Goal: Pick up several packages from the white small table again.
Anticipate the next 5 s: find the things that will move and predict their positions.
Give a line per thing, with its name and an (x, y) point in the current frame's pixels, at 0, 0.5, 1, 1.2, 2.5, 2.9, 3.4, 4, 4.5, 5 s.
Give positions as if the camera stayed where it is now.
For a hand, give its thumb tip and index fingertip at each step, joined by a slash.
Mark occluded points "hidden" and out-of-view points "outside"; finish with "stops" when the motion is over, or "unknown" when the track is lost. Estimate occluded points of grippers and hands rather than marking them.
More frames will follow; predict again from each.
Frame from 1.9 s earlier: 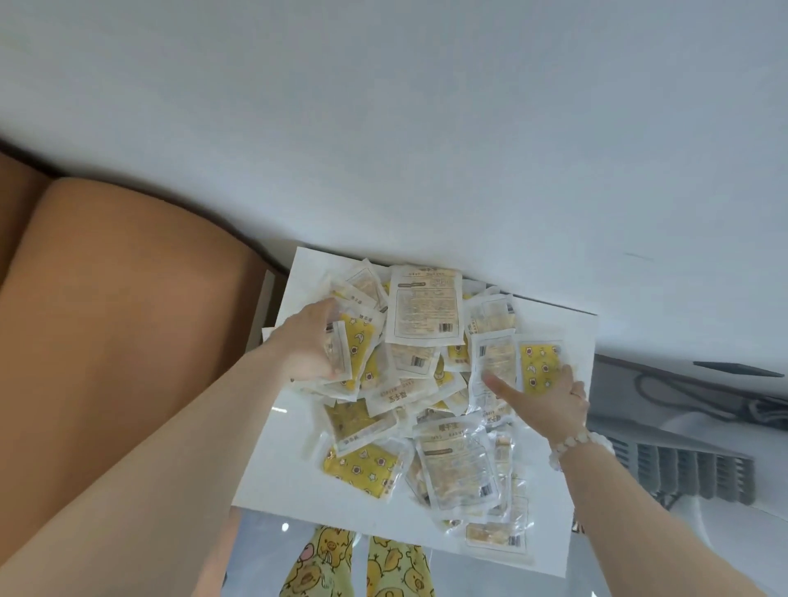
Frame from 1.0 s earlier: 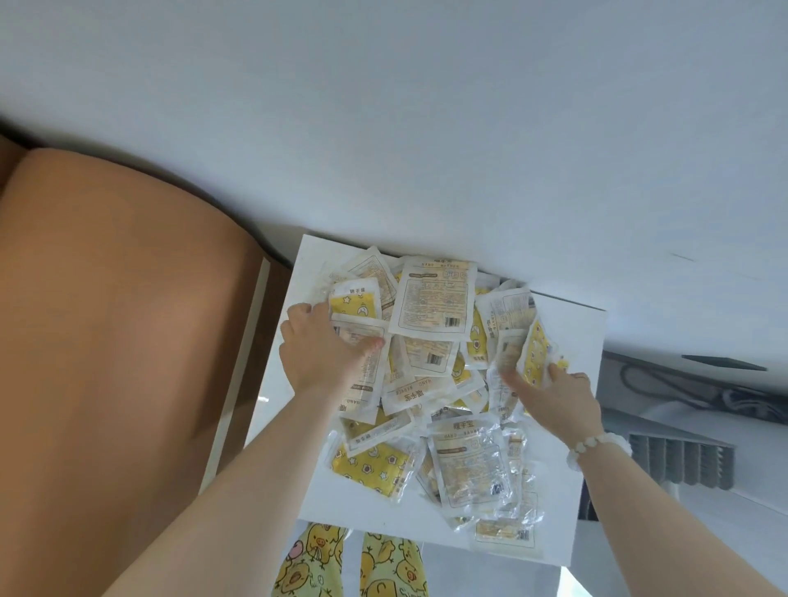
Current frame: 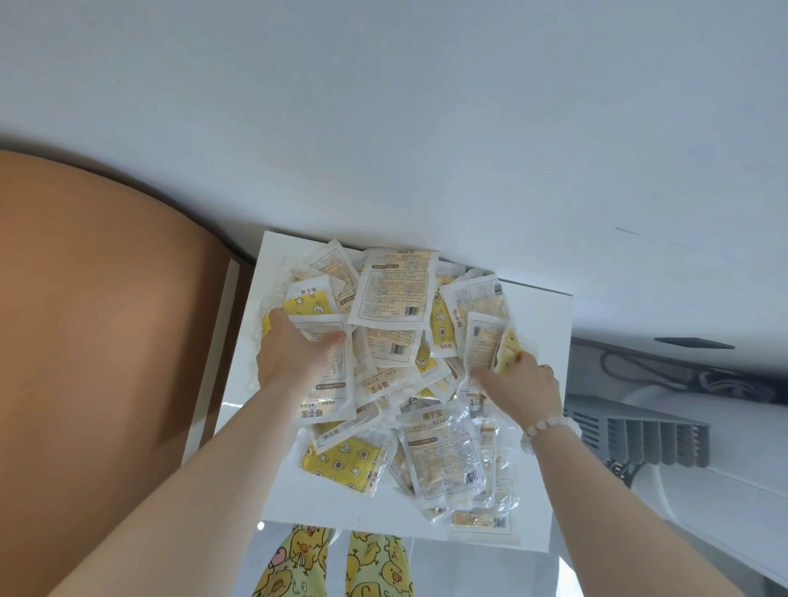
bunch of white and yellow packets: (320, 363) (322, 367) (320, 379) (360, 394) hidden hidden hidden hidden hidden hidden
bunch of white and yellow packets: (506, 353) (510, 358) (549, 389) (592, 393) outside hidden hidden hidden hidden hidden
left hand: (344, 328)/(296, 316) (345, 326)/(299, 314) (331, 326)/(299, 338) (395, 323)/(367, 338) unknown
right hand: (474, 368)/(511, 362) (502, 373)/(521, 362) (559, 396)/(564, 392) (599, 394)/(585, 399) outside unknown

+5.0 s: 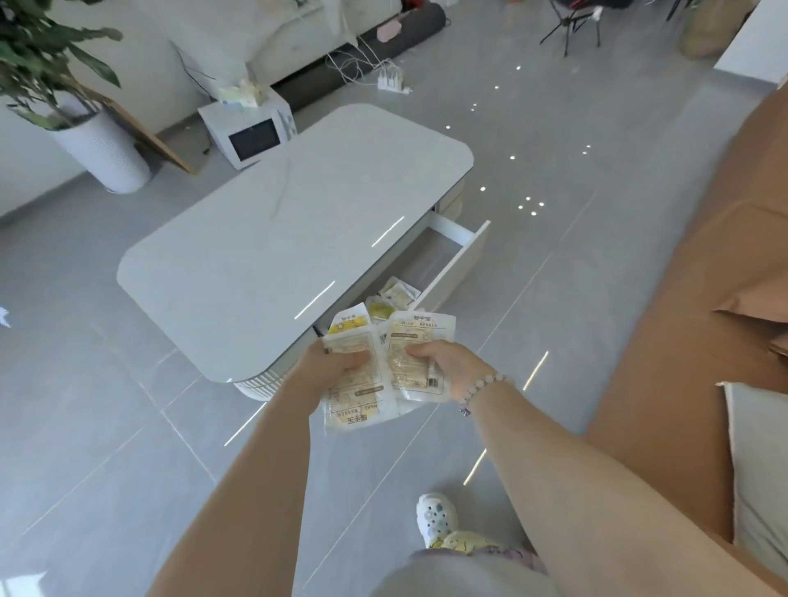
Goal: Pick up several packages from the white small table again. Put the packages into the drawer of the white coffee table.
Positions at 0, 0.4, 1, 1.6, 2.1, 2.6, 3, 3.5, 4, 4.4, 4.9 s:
bunch of white and yellow packets: (356, 373) (387, 306) (402, 227) (403, 260) (398, 282) (409, 293) (408, 295) (398, 276) (398, 276) hidden hidden
bunch of white and yellow packets: (419, 354) (442, 300) (447, 220) (439, 255) (415, 262) (426, 277) (424, 279) (411, 249) hidden hidden hidden
left hand: (371, 355)/(363, 346) (402, 293)/(398, 283) (414, 217)/(411, 212) (408, 248)/(400, 239) (396, 267)/(387, 277) (409, 281)/(392, 285) (412, 284)/(388, 290) (381, 253)/(378, 258) (260, 134)/(260, 158) (110, 206)/(118, 240) outside
right hand: (400, 352)/(401, 349) (428, 298)/(427, 297) (436, 220)/(437, 219) (424, 250)/(429, 258) (404, 264)/(406, 269) (415, 283)/(419, 281) (418, 279)/(425, 270) (397, 240)/(395, 236) (282, 122)/(281, 131) (150, 164)/(156, 189) outside

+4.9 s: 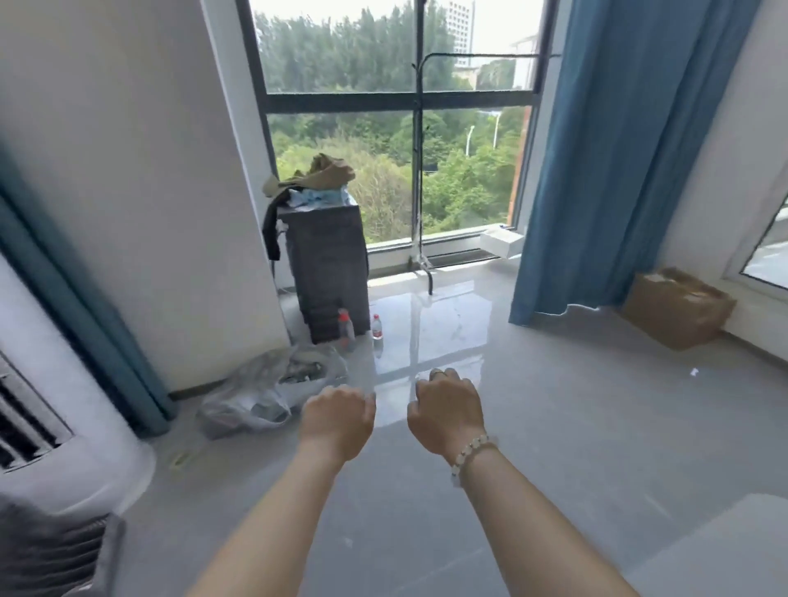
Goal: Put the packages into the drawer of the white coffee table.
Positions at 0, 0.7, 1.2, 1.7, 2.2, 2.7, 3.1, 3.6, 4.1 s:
left hand: (370, 388)/(357, 404) outside outside outside unknown
right hand: (417, 394)/(420, 392) outside/(21, 482) outside outside outside outside outside outside outside

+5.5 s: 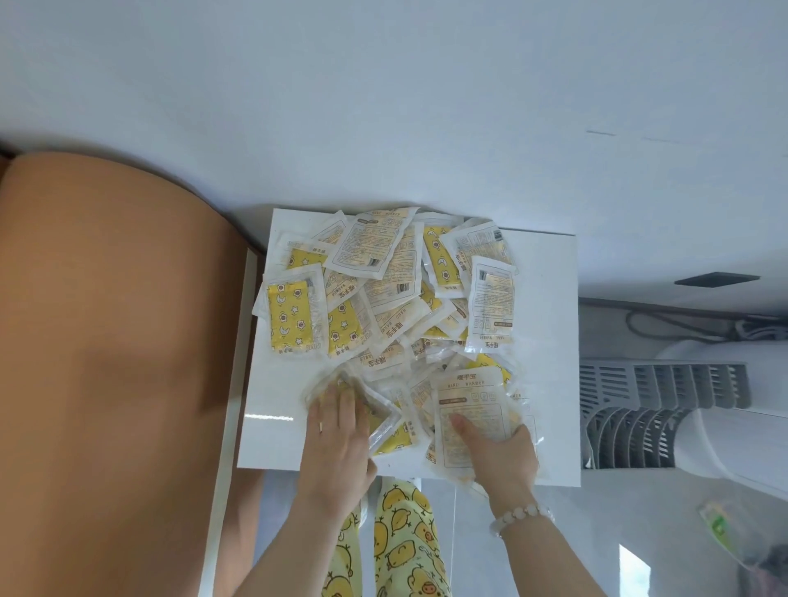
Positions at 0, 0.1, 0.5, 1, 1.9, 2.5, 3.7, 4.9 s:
bunch of clear yellow packets: (367, 415) (359, 412) (360, 409) (394, 457) (751, 231) outside hidden hidden
bunch of clear printed packets: (470, 421) (471, 420) (487, 433) (516, 451) outside hidden hidden hidden
left hand: (352, 485)/(342, 422) (339, 476)/(336, 417) (349, 479)/(351, 426) (398, 473)/(396, 439) outside unknown
right hand: (449, 412)/(488, 423) (452, 411)/(481, 425) (470, 421)/(488, 424) (502, 434)/(515, 436) outside unknown

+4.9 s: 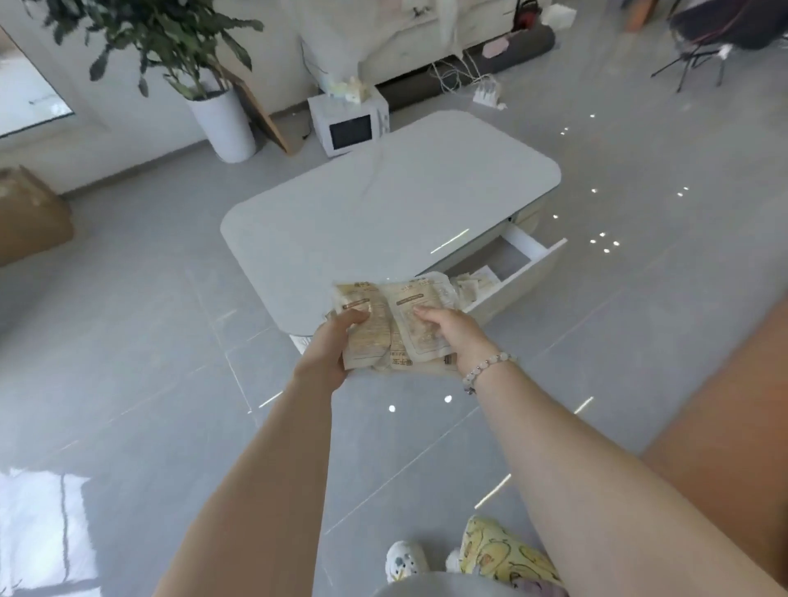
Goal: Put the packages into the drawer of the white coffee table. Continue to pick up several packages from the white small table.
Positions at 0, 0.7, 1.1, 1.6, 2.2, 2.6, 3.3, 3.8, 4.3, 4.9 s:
bunch of clear yellow packets: (363, 325) (484, 236) (506, 228) (485, 202) (472, 246) (471, 284) (482, 290) (478, 291) (485, 255) hidden
bunch of clear printed packets: (421, 321) (530, 241) (543, 234) (522, 203) (499, 243) (491, 278) (494, 282) (491, 279) (496, 242) hidden
left hand: (367, 316)/(373, 310) (492, 227)/(495, 227) (511, 220)/(513, 219) (492, 191)/(492, 196) (475, 242)/(474, 244) (476, 268)/(467, 289) (480, 283)/(476, 286) (476, 285)/(456, 283) (474, 254)/(471, 264) (374, 126)/(369, 152)
right hand: (409, 310)/(410, 310) (522, 229)/(521, 232) (536, 221)/(534, 227) (515, 189)/(515, 197) (491, 234)/(492, 241) (481, 269)/(496, 276) (488, 278)/(500, 274) (488, 277)/(499, 264) (503, 249)/(503, 239) (394, 101)/(392, 117)

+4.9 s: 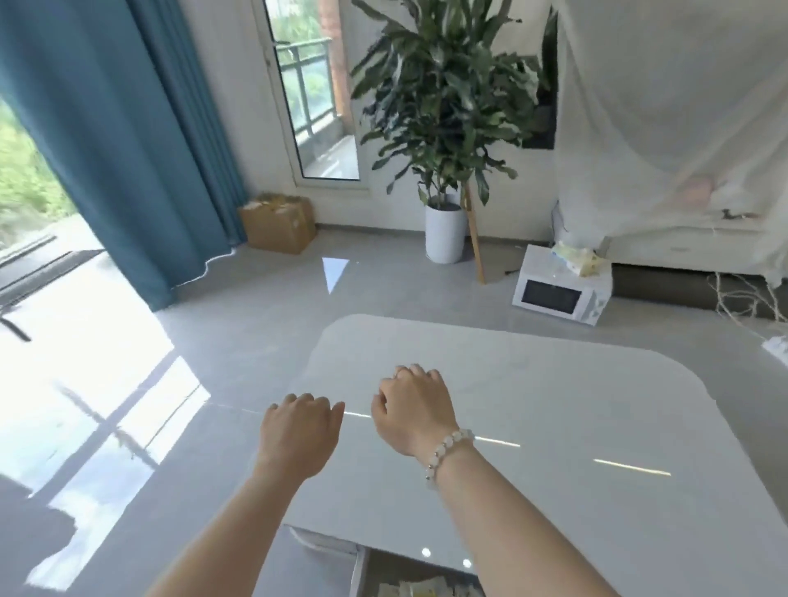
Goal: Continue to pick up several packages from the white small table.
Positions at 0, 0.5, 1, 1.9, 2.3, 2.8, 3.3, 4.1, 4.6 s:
left hand: (339, 394)/(325, 413) outside unknown
right hand: (377, 384)/(384, 391) outside/(0, 458) unknown

